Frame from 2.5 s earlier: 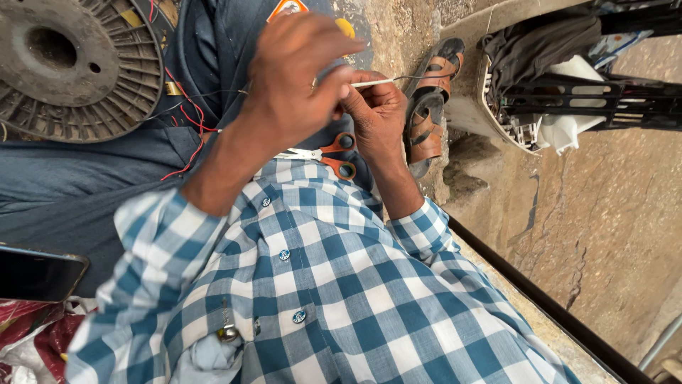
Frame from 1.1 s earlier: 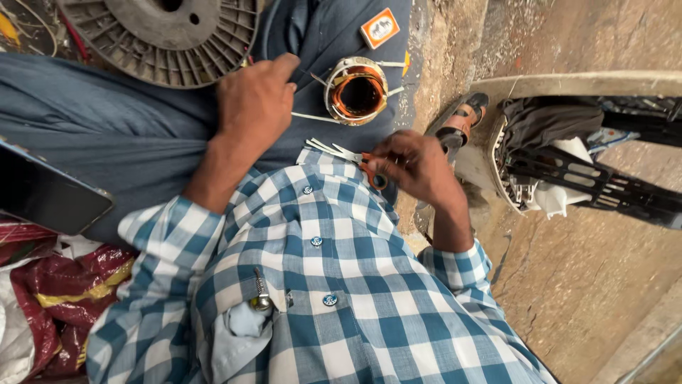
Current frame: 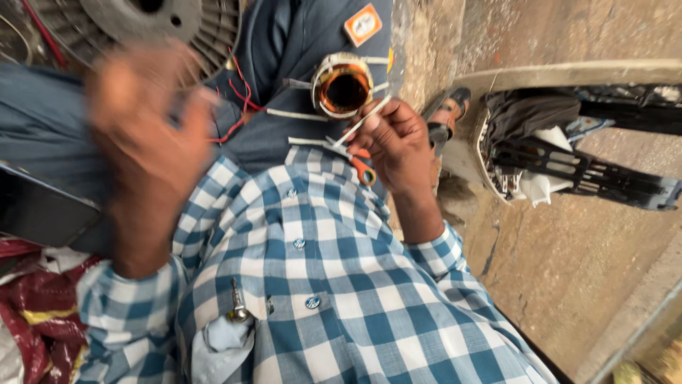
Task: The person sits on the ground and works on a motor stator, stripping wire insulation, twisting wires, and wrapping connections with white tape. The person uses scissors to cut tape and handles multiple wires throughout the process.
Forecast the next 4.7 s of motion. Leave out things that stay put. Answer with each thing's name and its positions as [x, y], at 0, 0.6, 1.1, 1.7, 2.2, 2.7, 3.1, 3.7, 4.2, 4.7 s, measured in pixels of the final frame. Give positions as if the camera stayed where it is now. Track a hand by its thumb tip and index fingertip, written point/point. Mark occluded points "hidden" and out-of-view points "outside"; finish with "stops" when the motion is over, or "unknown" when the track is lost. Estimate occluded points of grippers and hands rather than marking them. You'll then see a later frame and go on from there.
white insulating sleeve: [361, 122] [333, 94] [320, 93] [340, 64] [324, 32] [333, 41] [370, 41] [400, 55] [389, 46] [388, 45]
left hand: [223, 99]/[201, 64] [290, 93]/[292, 91] [316, 90]/[317, 85] [269, 54]/[267, 13] [294, 73]/[302, 60] [304, 88]/[313, 72] [335, 65]/[336, 63] [360, 74]/[357, 75] [358, 56]/[352, 56] [364, 53]/[367, 33]
right hand: [371, 117]/[368, 111] [300, 101]/[303, 92] [300, 99]/[302, 92] [330, 71]/[372, 12] [296, 61]/[304, 38] [328, 43]/[328, 43] [348, 55]/[342, 56] [376, 59]/[380, 38] [370, 45]/[383, 28] [376, 45]/[403, 8]

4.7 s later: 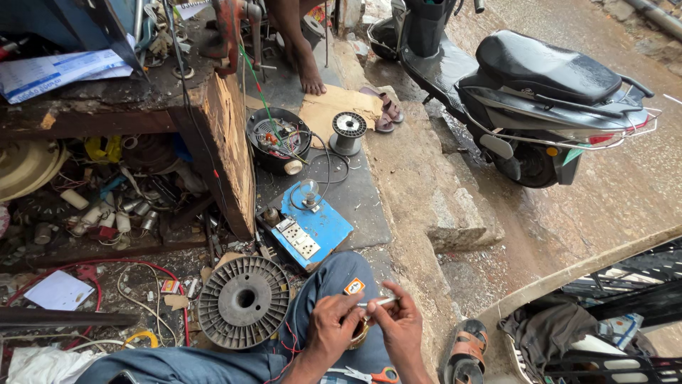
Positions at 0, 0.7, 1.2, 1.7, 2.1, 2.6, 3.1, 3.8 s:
white insulating sleeve: [377, 302] [371, 300] [365, 305] [363, 305] [361, 305] [362, 306] [359, 310] [354, 305]
left hand: [361, 307]/[360, 297] [356, 310]/[357, 307] [351, 307]/[349, 305] stops
right hand: [373, 304]/[383, 282] [367, 300]/[370, 284] [362, 302]/[360, 298] [360, 301]/[360, 293] [358, 302]/[358, 296] [359, 302]/[360, 294] [357, 307]/[357, 302] [348, 306]/[349, 301]

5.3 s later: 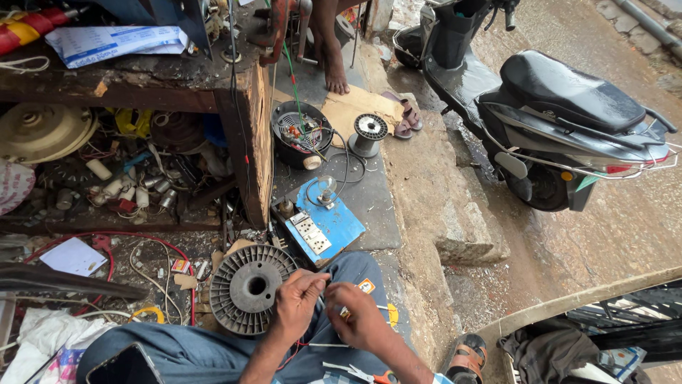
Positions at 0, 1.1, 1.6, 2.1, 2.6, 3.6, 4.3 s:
white insulating sleeve: [321, 299] [306, 329] [313, 334] [319, 325] [323, 326] [320, 325] [328, 323]
left hand: [326, 277]/[330, 272] [305, 305]/[307, 298] [312, 336]/[312, 323] [311, 330]/[309, 323] [319, 330]/[317, 320] [315, 326]/[313, 322] [326, 324]/[323, 324]
right hand: [331, 314]/[330, 308] [327, 329]/[328, 315] [331, 332]/[333, 328] [354, 325]/[351, 315] [339, 327]/[339, 322] [336, 330]/[335, 322] [344, 330]/[344, 321]

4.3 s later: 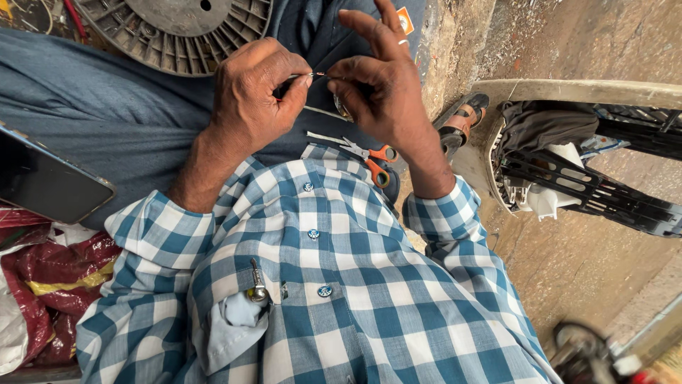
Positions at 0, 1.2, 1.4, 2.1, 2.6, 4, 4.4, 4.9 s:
motor stator with copper windings and leads: [347, 102] [347, 102] [347, 102] [347, 102] [347, 102] [347, 102] [347, 102] [362, 94]
white insulating sleeve: [311, 75] [316, 76] [316, 76] [278, 81] [284, 73] [337, 74] stops
left hand: [307, 74]/[302, 76] [317, 75]/[310, 73] [314, 76]/[309, 74] [254, 85]/[253, 67] [229, 59]/[229, 46] [311, 129]/[310, 119] [344, 184]/[345, 165] [361, 135]/[362, 132]
right hand: [334, 87]/[336, 75] [324, 79]/[324, 74] [332, 79]/[333, 74] [314, 97]/[311, 65] [281, 85]/[289, 73] [364, 145]/[373, 147] [353, 158]/[341, 152] [391, 129]/[396, 118]

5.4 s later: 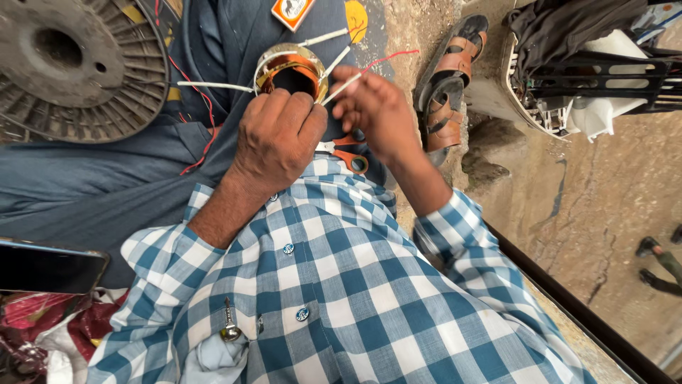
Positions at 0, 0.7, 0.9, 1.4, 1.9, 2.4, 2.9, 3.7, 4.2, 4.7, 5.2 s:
motor stator with copper windings and leads: [291, 78] [288, 76] [288, 76] [287, 78] [288, 81] [289, 86] [310, 70] [294, 44] [291, 40] [293, 43] [297, 45]
left hand: [316, 112]/[316, 108] [332, 107]/[324, 92] [334, 98]/[324, 92] [325, 104]/[315, 102] [332, 107]/[312, 107] [321, 126]/[290, 84] [282, 89]/[310, 10] [301, 99]/[303, 87] [307, 85]/[306, 80] [304, 95]/[305, 84] [304, 93]/[303, 91]
right hand: [347, 88]/[332, 81] [345, 89]/[340, 77] [346, 93]/[336, 80] [338, 109]/[335, 86] [338, 92]/[340, 82] [325, 84]/[318, 67] [338, 89]/[341, 71] [335, 82]/[342, 73] [331, 96]/[347, 92] [357, 64]/[355, 54] [357, 66]/[368, 57]

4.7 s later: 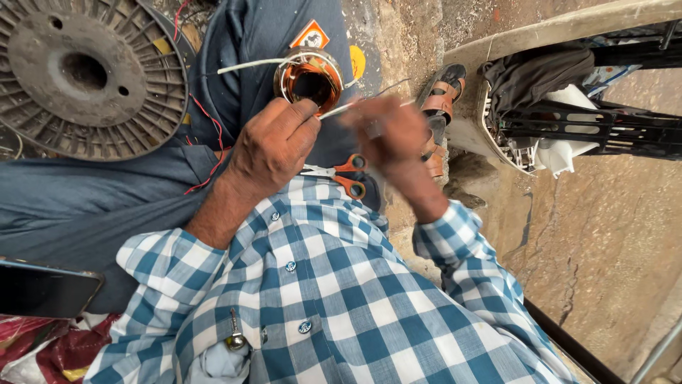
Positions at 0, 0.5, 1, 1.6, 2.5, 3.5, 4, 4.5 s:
motor stator with copper windings and leads: [310, 83] [309, 85] [310, 81] [307, 79] [305, 90] [302, 96] [299, 99] [308, 100]
white insulating sleeve: [255, 63] [255, 63] [255, 63] [255, 63] [338, 53] [347, 81] [344, 90] [335, 87]
left hand: [311, 126]/[313, 118] [311, 125]/[311, 123] [313, 125]/[314, 120] [317, 120]/[313, 115] [312, 53]/[318, 48] [318, 71]/[316, 71] [316, 75]/[314, 76] [320, 80]/[324, 70]
right hand: [359, 103]/[359, 95] [357, 105]/[367, 98] [343, 95]/[345, 76] [322, 119]/[339, 60] [313, 124]/[329, 67] [312, 132]/[350, 98] [330, 141]/[359, 115] [336, 98]/[337, 75]

